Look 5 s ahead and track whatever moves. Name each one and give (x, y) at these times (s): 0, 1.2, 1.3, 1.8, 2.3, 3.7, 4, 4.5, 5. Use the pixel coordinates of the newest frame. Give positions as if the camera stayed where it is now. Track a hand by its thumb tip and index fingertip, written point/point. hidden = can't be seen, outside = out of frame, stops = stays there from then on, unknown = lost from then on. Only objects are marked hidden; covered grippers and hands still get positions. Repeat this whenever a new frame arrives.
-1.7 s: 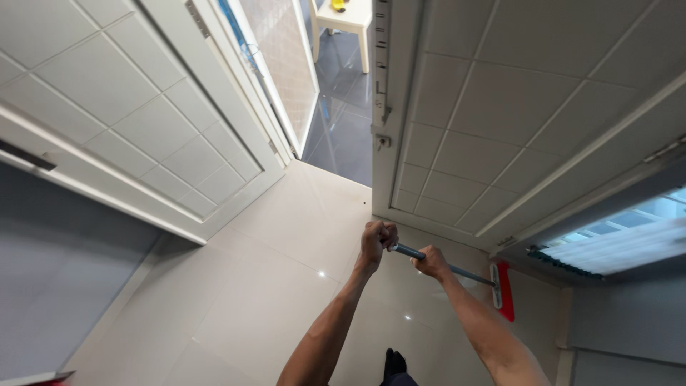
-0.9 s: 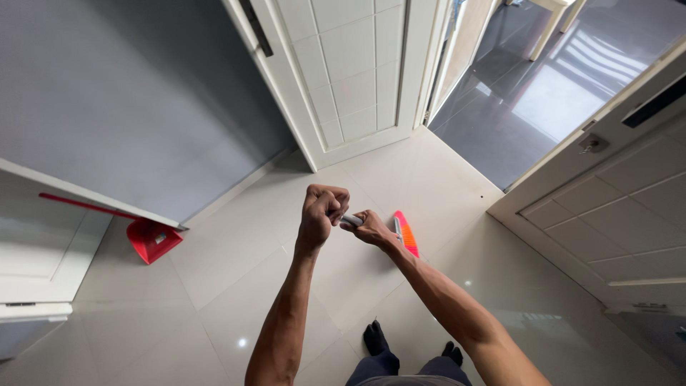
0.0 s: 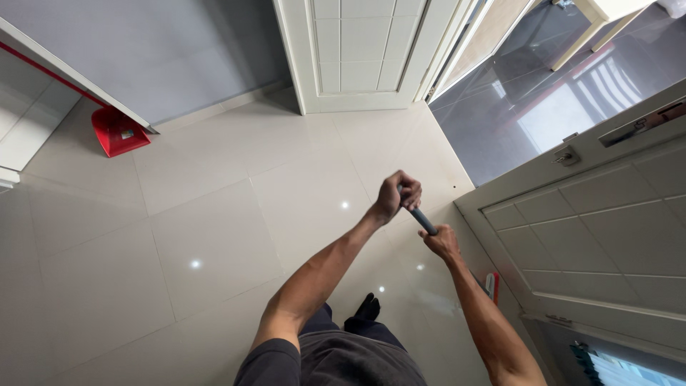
red broom with gray handle: (445, 243) (244, 176) (256, 185) (388, 238) (354, 223) (243, 281) (198, 262) (4, 188) (68, 198)
left hand: (408, 176)/(397, 191) (141, 90)/(150, 126) (148, 90)/(158, 125) (337, 157)/(334, 183) (305, 152)/(294, 175) (161, 215)/(164, 226) (111, 196)/(113, 209) outside outside
right hand: (420, 231)/(427, 240) (239, 157)/(259, 171) (251, 162)/(268, 177) (376, 224)/(387, 233) (341, 207)/(346, 214) (251, 255)/(262, 267) (210, 236)/(223, 251) (39, 173)/(52, 178) (121, 177)/(130, 190)

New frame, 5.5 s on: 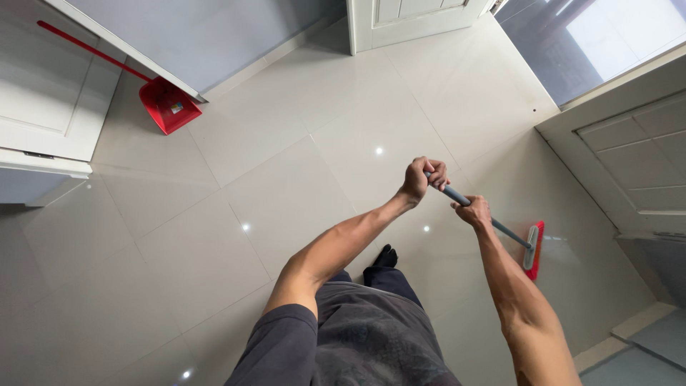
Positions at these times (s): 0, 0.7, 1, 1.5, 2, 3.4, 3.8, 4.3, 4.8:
red broom with gray handle: (482, 216) (343, 131) (227, 99) (404, 81) (475, 99) (345, 38) (446, 93) (317, 53) (149, 60)
left hand: (431, 165)/(427, 180) (247, 75)/(248, 97) (106, 68)/(115, 87) (330, 20)/(326, 41) (420, 49)/(417, 63) outside (391, 21)/(382, 48) outside/(228, 6) (62, 23)/(64, 28)
right hand: (453, 203)/(458, 201) (318, 125)/(324, 130) (221, 121)/(226, 117) (385, 91)/(389, 95) (445, 103)/(447, 105) (340, 60)/(341, 64) (421, 99)/(423, 103) (304, 66)/(310, 71) (169, 58)/(179, 68)

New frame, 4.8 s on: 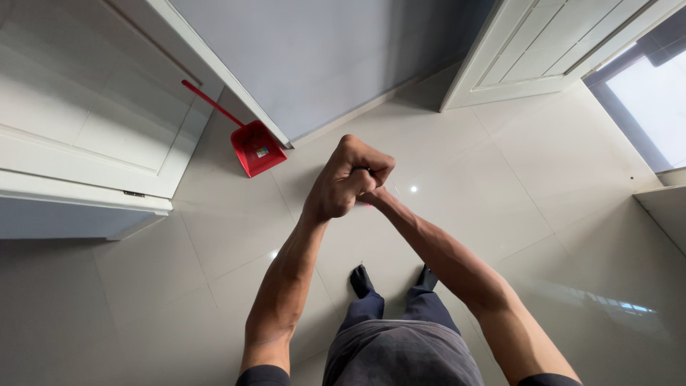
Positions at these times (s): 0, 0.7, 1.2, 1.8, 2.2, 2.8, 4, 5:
red broom with gray handle: (366, 184) (552, 229) (517, 223) (356, 217) (364, 215) (514, 259) (230, 255) (427, 262)
left hand: (363, 184)/(355, 184) (511, 182)/(498, 200) (478, 181)/(465, 196) (355, 213)/(340, 209) (329, 191)/(321, 205) (468, 218)/(457, 227) (178, 269)/(170, 270) (378, 213)/(367, 228)
right hand: (347, 166)/(355, 174) (505, 216)/(514, 220) (479, 217)/(487, 220) (344, 187)/(332, 181) (350, 198)/(349, 193) (483, 243)/(485, 243) (233, 214)/(236, 228) (402, 245)/(414, 248)

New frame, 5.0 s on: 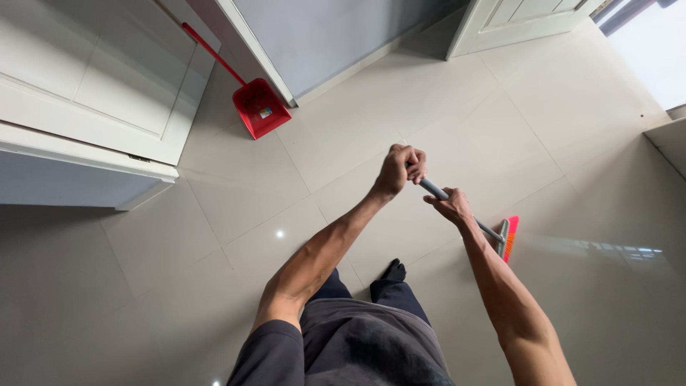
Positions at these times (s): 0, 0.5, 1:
red broom with gray handle: (458, 208) (291, 176) (148, 190)
left hand: (412, 157)/(402, 174) (190, 144)/(182, 162) (75, 179)/(72, 190)
right hand: (426, 198)/(437, 201) (273, 171)/(288, 176) (150, 158)/(155, 163)

